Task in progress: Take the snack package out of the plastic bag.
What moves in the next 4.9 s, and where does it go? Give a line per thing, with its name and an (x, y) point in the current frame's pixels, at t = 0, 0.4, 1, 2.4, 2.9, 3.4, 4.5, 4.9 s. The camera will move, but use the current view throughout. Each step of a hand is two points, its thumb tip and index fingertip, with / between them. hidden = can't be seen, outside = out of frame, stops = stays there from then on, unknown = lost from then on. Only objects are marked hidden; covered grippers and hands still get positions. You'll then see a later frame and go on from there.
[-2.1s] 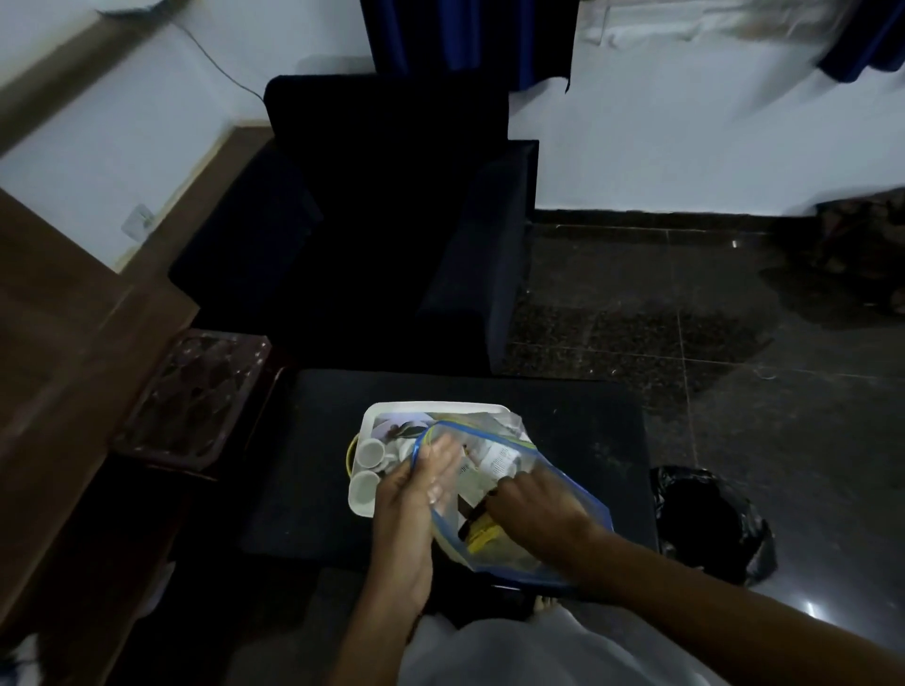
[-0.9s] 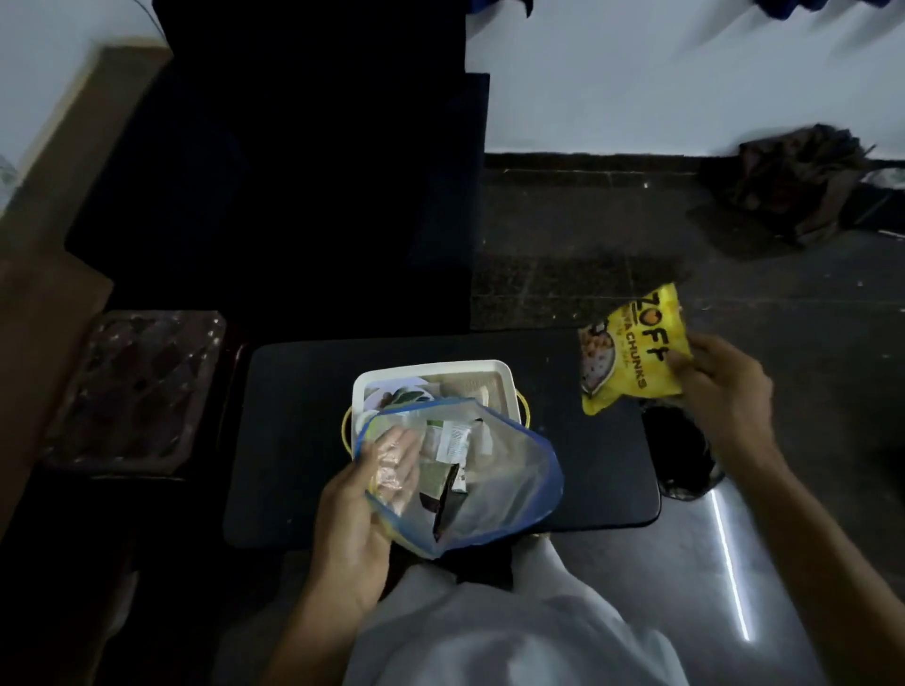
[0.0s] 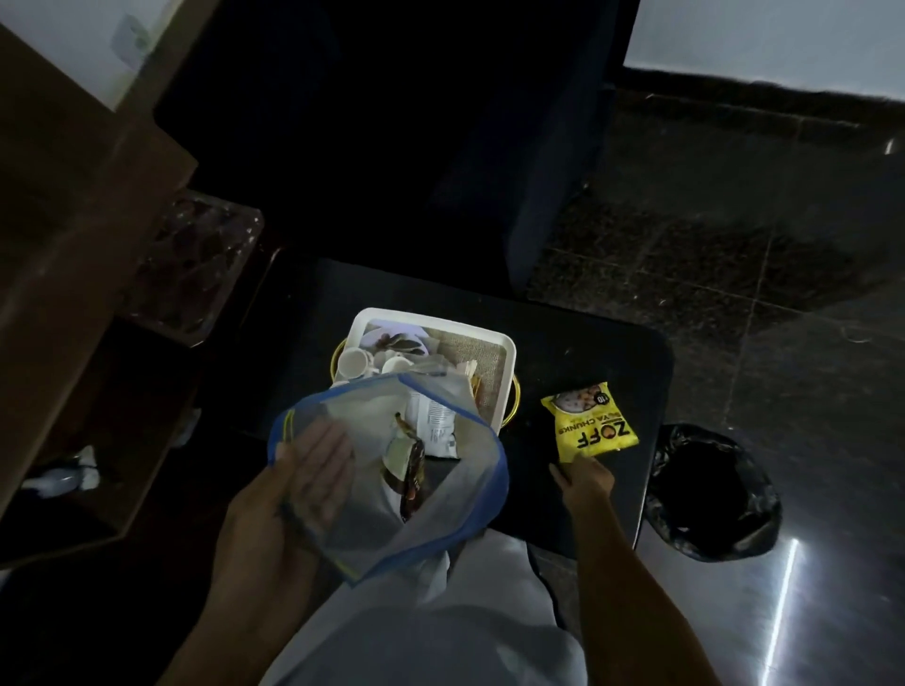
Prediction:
clear zip bag with blue rim: (389, 478) (388, 470) (311, 508) hidden hidden (396, 498) (290, 517) (238, 518)
brown Haldiram's mixture packet: (412, 478) (399, 479) hidden (601, 348) (595, 358) (591, 367) stops
green snack packet: (434, 424) (411, 433) (304, 446) hidden hidden (424, 454) hidden hidden
left hand: (296, 450)/(342, 431) (291, 438)/(332, 414) (237, 430)/(276, 417) unknown

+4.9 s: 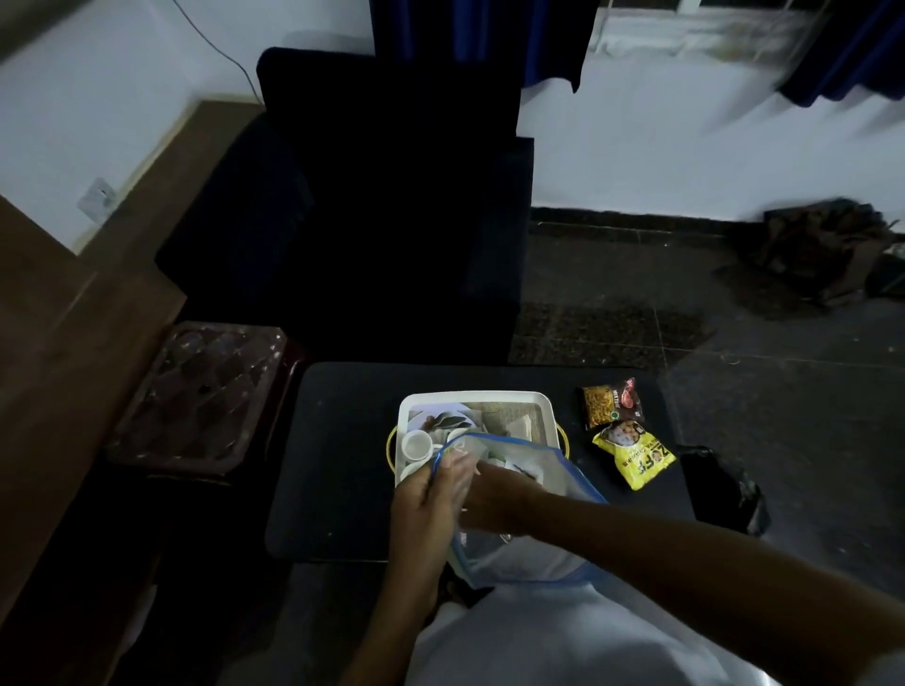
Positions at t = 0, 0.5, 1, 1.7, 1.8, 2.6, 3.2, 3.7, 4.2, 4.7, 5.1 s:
clear zip bag with blue rim: (520, 521) (489, 502) (544, 498) (627, 521) (629, 521) (576, 562) (544, 601) (511, 636) (613, 573) (774, 553) (795, 522)
green snack packet: hidden (524, 498) (661, 456) (603, 506) (605, 510) (613, 513) stops
left hand: (451, 454)/(476, 452) (452, 436)/(468, 448) (482, 460)/(496, 453) (552, 507)/(549, 495) (557, 509)/(554, 495) (519, 503)/(536, 497) (427, 635)/(451, 576) (486, 591)/(522, 556) (537, 529)/(523, 512) (687, 524)/(715, 502) (784, 560)/(767, 464)
right hand: (464, 510)/(450, 502) (552, 496)/(512, 478) (684, 494)/(685, 444) (635, 529)/(622, 502) (643, 533)/(628, 511) (622, 526)/(586, 462) (587, 462)/(597, 461) (538, 587)/(506, 569) (692, 552)/(668, 527) (824, 491)/(753, 491) (800, 514)/(762, 465)

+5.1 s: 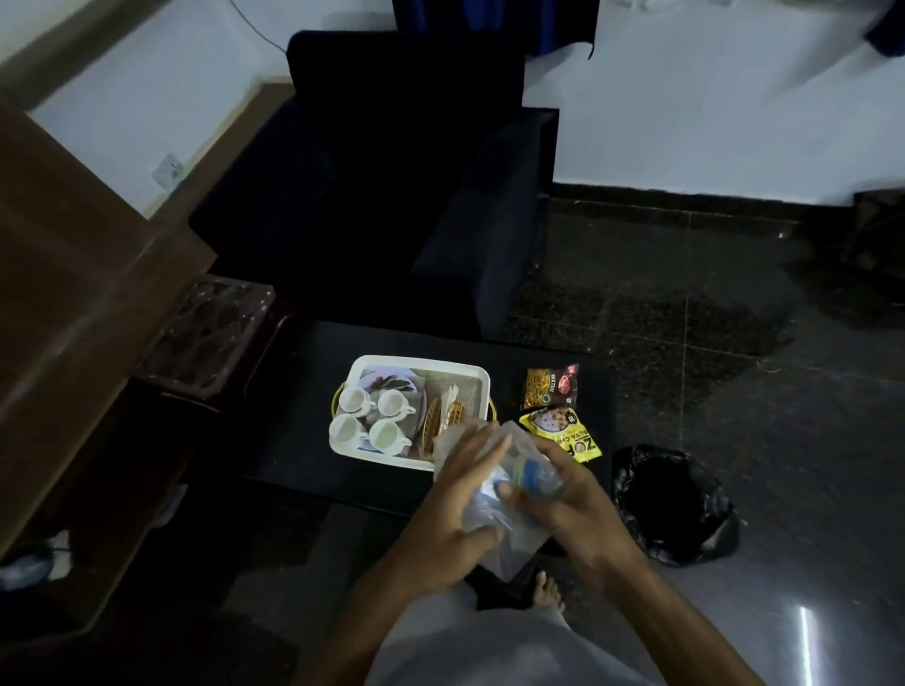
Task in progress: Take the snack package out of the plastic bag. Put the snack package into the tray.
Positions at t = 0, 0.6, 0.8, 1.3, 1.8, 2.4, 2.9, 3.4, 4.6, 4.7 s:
clear zip bag with blue rim: (502, 492) (481, 409) (498, 418) (611, 461) (673, 467) (662, 483) (649, 512) (658, 495) stops
green snack packet: (518, 492) (518, 492) (518, 492) (518, 492) (518, 492) (518, 492) (518, 492) (518, 492) (503, 439) (489, 423)
left hand: (497, 528)/(513, 439) (455, 377)/(487, 399) (494, 410)/(500, 398) (611, 465)/(610, 421) (675, 469)/(673, 457) (666, 500)/(658, 478) (663, 503)/(659, 487) (552, 480)/(558, 468) (494, 453)/(491, 421) (484, 435)/(482, 407)
right hand: (499, 483)/(503, 437) (463, 460)/(452, 426) (478, 480)/(466, 426) (618, 475)/(616, 439) (682, 509)/(690, 476) (655, 523)/(664, 501) (651, 513)/(657, 504) (621, 470)/(619, 470) (493, 444)/(508, 409) (479, 426)/(494, 392)

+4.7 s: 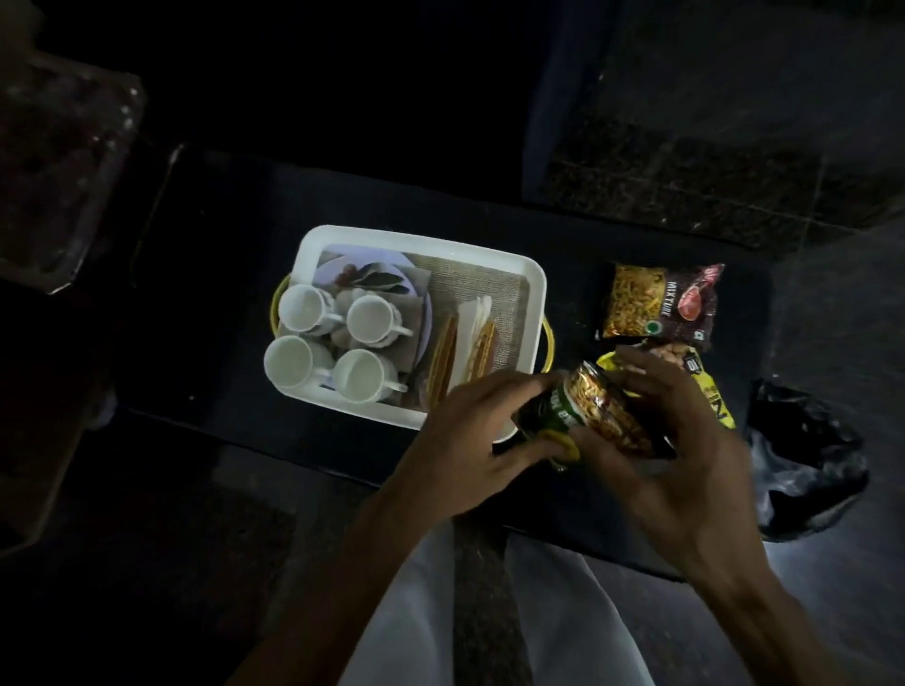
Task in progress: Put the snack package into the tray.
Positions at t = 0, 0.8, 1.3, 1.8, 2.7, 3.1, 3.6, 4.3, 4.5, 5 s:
brown Haldiram's mixture packet: (662, 303) (662, 303) (662, 303) (662, 303) (658, 299) (642, 294) (623, 246) (421, 198) (405, 219) (409, 241)
green snack packet: (584, 416) (323, 213) (319, 226) stops
left hand: (568, 438)/(563, 369) (283, 209)/(294, 211) (287, 221)/(295, 229) (272, 227)/(271, 220) (633, 285)/(628, 256) (626, 295)/(622, 269) (613, 254)/(599, 171) (394, 207)/(382, 184) (362, 221)/(364, 209) (366, 241)/(367, 223)
right hand: (573, 441)/(612, 354) (322, 218)/(342, 212) (321, 232)/(341, 226) (339, 231)/(363, 215) (695, 305)/(738, 297) (651, 290)/(685, 277) (629, 246)/(651, 210) (404, 222)/(433, 197) (392, 238)/(420, 216) (384, 249)/(429, 233)

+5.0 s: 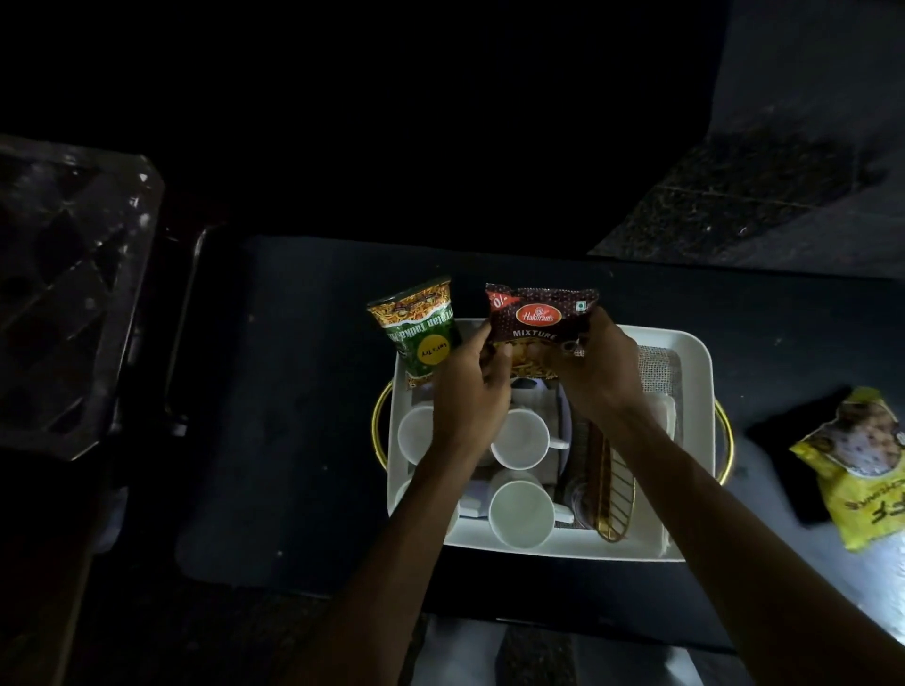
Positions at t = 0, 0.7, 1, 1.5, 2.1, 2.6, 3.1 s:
yellow Zoff soya chunks packet: (857, 467) (857, 467) (857, 467) (878, 471) (882, 432) (819, 348) (662, 338)
left hand: (504, 345)/(489, 317) (675, 383)/(661, 329) (825, 426)/(814, 370) (859, 497)/(842, 438) (855, 441)/(839, 380) (809, 354)/(792, 324) (629, 355)/(610, 325)
right hand: (522, 349)/(563, 318) (707, 362)/(729, 338) (806, 429)/(823, 393) outside outside (841, 400)/(861, 348) (678, 367)/(707, 353)

